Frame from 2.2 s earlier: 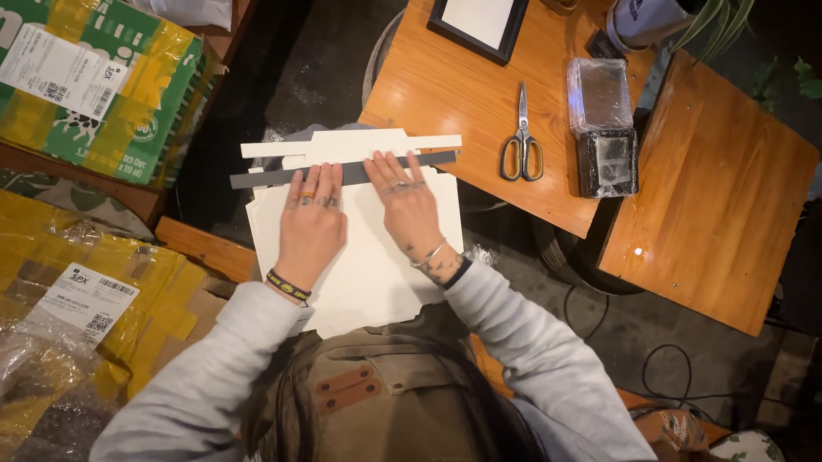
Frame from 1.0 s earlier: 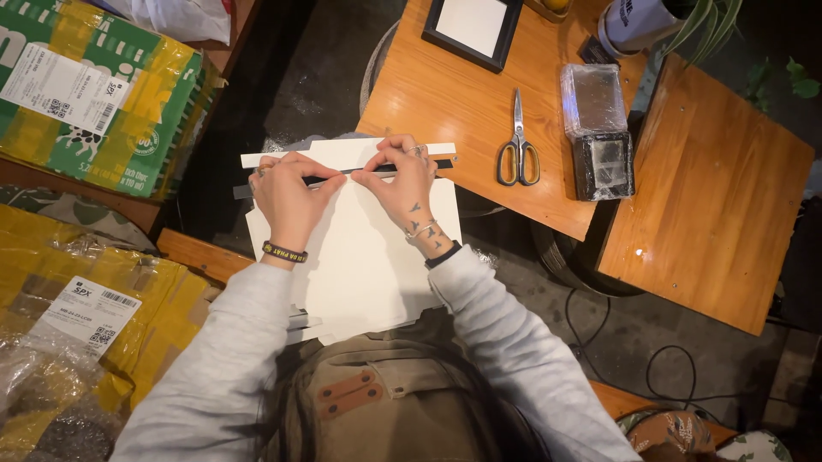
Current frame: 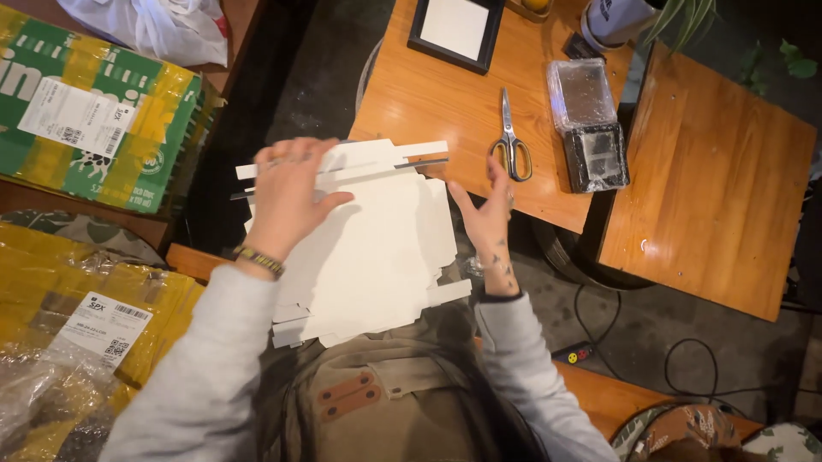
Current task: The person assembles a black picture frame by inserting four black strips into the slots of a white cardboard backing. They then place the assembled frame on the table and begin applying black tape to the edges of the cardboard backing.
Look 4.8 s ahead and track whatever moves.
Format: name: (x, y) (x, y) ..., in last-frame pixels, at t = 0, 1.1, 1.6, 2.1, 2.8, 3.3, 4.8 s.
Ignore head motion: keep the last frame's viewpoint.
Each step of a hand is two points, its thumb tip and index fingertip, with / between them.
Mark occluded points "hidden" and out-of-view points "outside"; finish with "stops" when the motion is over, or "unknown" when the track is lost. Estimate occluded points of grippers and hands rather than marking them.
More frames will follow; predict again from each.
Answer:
white die-cut cardboard sheet with black reverse: (357, 257) (378, 203) (333, 197) (367, 175) (351, 248) (354, 266) (356, 257)
left hand: (348, 199)/(336, 144) (293, 183)/(288, 172) (242, 202)/(219, 189) (221, 215)/(167, 199) (318, 207)/(320, 179) (331, 240)/(337, 223) (333, 199)/(326, 186)
right hand: (447, 184)/(490, 158) (492, 247)/(527, 219) (412, 227)/(417, 198) (418, 129)/(410, 102) (370, 206)/(363, 186) (361, 226)/(353, 217) (360, 195)/(365, 184)

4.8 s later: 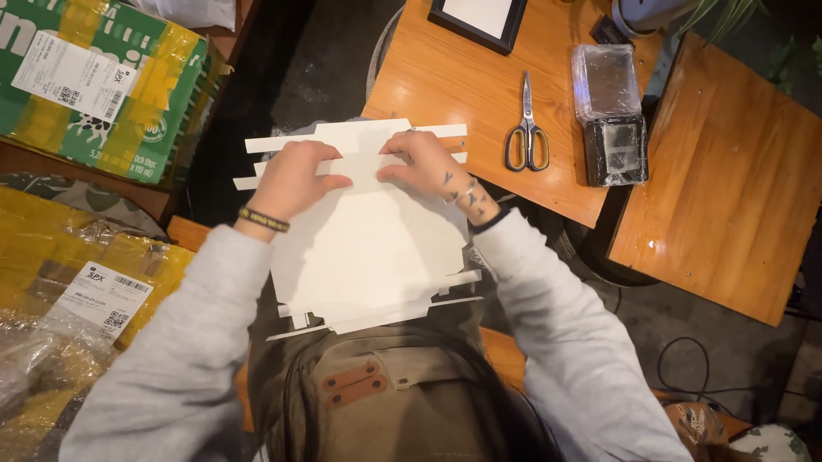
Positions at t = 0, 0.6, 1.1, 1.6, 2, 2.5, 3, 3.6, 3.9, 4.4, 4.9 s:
left hand: (347, 179)/(339, 164) (347, 180)/(348, 182) (346, 229)/(348, 186) (325, 225)/(305, 187) (350, 168)/(345, 160) (349, 172)/(344, 161) (357, 211)/(356, 181) (328, 225)/(319, 179) (343, 204)/(343, 174) (356, 191)/(352, 185) (356, 190)/(352, 190)
right hand: (375, 176)/(380, 165) (377, 177)/(378, 178) (395, 223)/(376, 183) (392, 212)/(404, 175) (370, 169)/(374, 159) (371, 167)/(375, 162) (380, 195)/(365, 174) (406, 213)/(397, 170) (383, 195)/(385, 170) (367, 193)/(373, 182) (366, 191)/(374, 187)

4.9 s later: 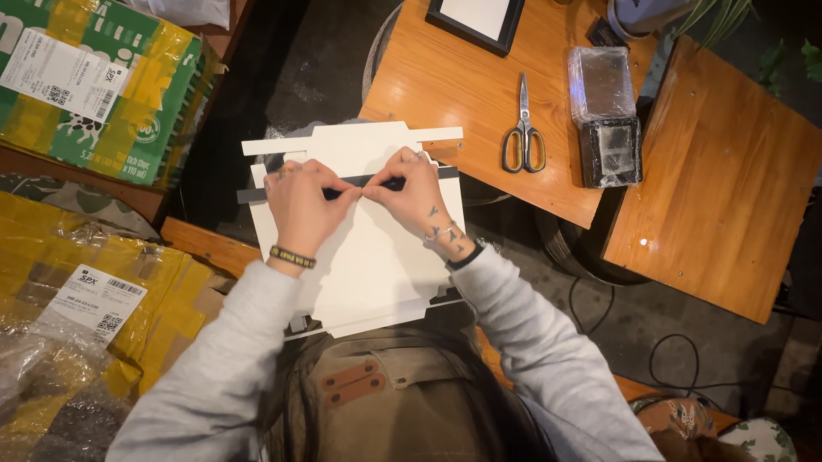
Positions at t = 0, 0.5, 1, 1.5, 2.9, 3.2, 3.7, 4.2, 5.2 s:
white die-cut cardboard sheet with black reverse: (362, 252) (362, 249) (361, 246) (368, 247) (358, 213) (357, 225) (356, 230) (354, 240) (358, 245)
left hand: (352, 193)/(348, 193) (356, 188)/(350, 191) (339, 183)/(300, 145) (292, 192)/(267, 128) (285, 210)/(266, 184) (335, 169)/(292, 80) (329, 176)/(326, 152) (336, 227)/(336, 183) (323, 227)/(312, 179)
right hand: (363, 194)/(371, 190) (365, 188)/(372, 186) (369, 181)/(407, 144) (451, 167)/(487, 144) (365, 165)/(385, 120) (367, 167)/(370, 143) (366, 167)/(357, 157) (368, 215)/(341, 184) (387, 232)/(374, 170)

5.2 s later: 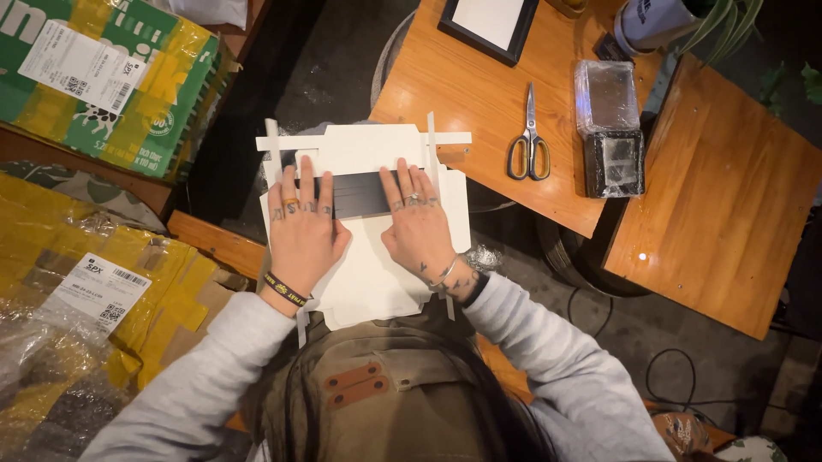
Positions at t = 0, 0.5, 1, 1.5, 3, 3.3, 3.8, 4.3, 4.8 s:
left hand: (334, 222)/(326, 175) (339, 221)/(337, 176) (340, 163)/(334, 143) (347, 156)/(344, 134) (352, 177)/(350, 157) (353, 149)/(348, 136) (350, 145)/(349, 139) (361, 174)/(359, 161) (339, 186)/(336, 153)
right hand: (396, 230)/(387, 169) (387, 224)/(380, 167) (372, 158)/(369, 141) (371, 156)/(370, 134) (380, 170)/(380, 162) (376, 151)/(381, 142) (372, 148)/(376, 143) (383, 173)/(381, 166) (415, 188)/(410, 152)

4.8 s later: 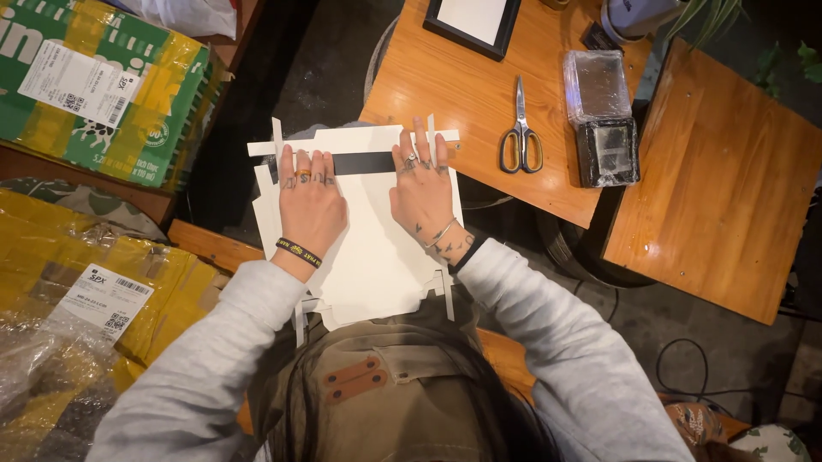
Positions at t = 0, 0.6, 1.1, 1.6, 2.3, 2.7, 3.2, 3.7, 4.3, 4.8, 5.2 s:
white die-cut cardboard sheet with black reverse: (361, 235) (369, 248) (370, 254) (370, 254) (369, 249) (374, 247) (376, 189) (394, 165) (366, 244) (368, 246) (363, 261)
left hand: (330, 187)/(326, 155) (346, 184)/(341, 169) (361, 190)/(355, 188) (364, 192)/(356, 189) (332, 184)/(280, 122) (366, 203)/(364, 135) (337, 112)/(340, 81) (335, 271)/(326, 233) (351, 191)/(345, 141) (348, 187)/(349, 162) (371, 263)/(360, 207)
right hand: (405, 186)/(398, 151) (382, 171)/(384, 170) (376, 195)/(378, 187) (371, 194)/(376, 190) (380, 184)/(406, 123) (413, 167)/(448, 82) (631, 201)/(651, 172) (488, 132)/(474, 109) (376, 188)/(361, 172) (382, 191)/(371, 169) (393, 247)/(365, 201)

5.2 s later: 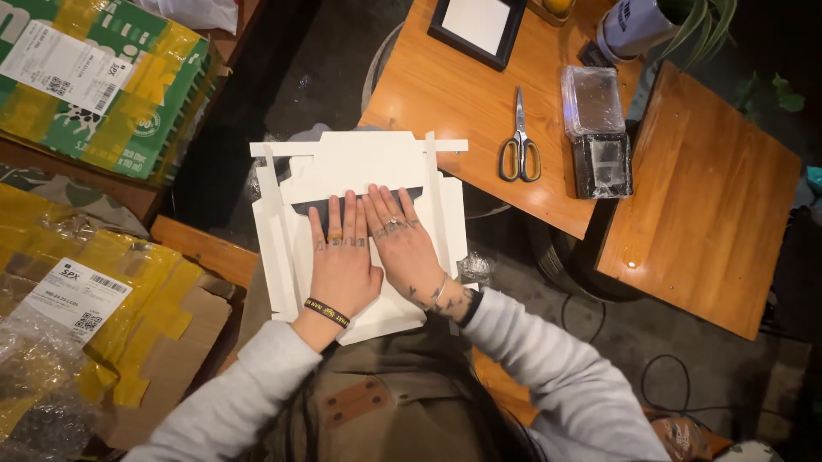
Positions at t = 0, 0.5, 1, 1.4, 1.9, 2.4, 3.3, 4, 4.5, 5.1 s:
white die-cut cardboard sheet with black reverse: (361, 261) (363, 258) (363, 259) (362, 256) (364, 259) (362, 239) (362, 251) (363, 257) (367, 242) (363, 247)
left hand: (368, 263)/(361, 204) (360, 263)/(348, 200) (354, 250)/(314, 208) (358, 247)/(349, 195) (345, 226)/(328, 191) (343, 178)/(334, 155) (343, 219)/(340, 186) (331, 231)/(329, 184) (346, 171)/(343, 161) (354, 177)/(351, 179)
right hand: (392, 248)/(366, 198) (405, 248)/(394, 182) (408, 251)/(407, 186) (385, 250)/(366, 190) (405, 210)/(390, 196) (381, 181)/(382, 167) (392, 218)/(379, 177) (394, 219)/(397, 179) (369, 171)/(374, 161) (369, 177)/(373, 177)

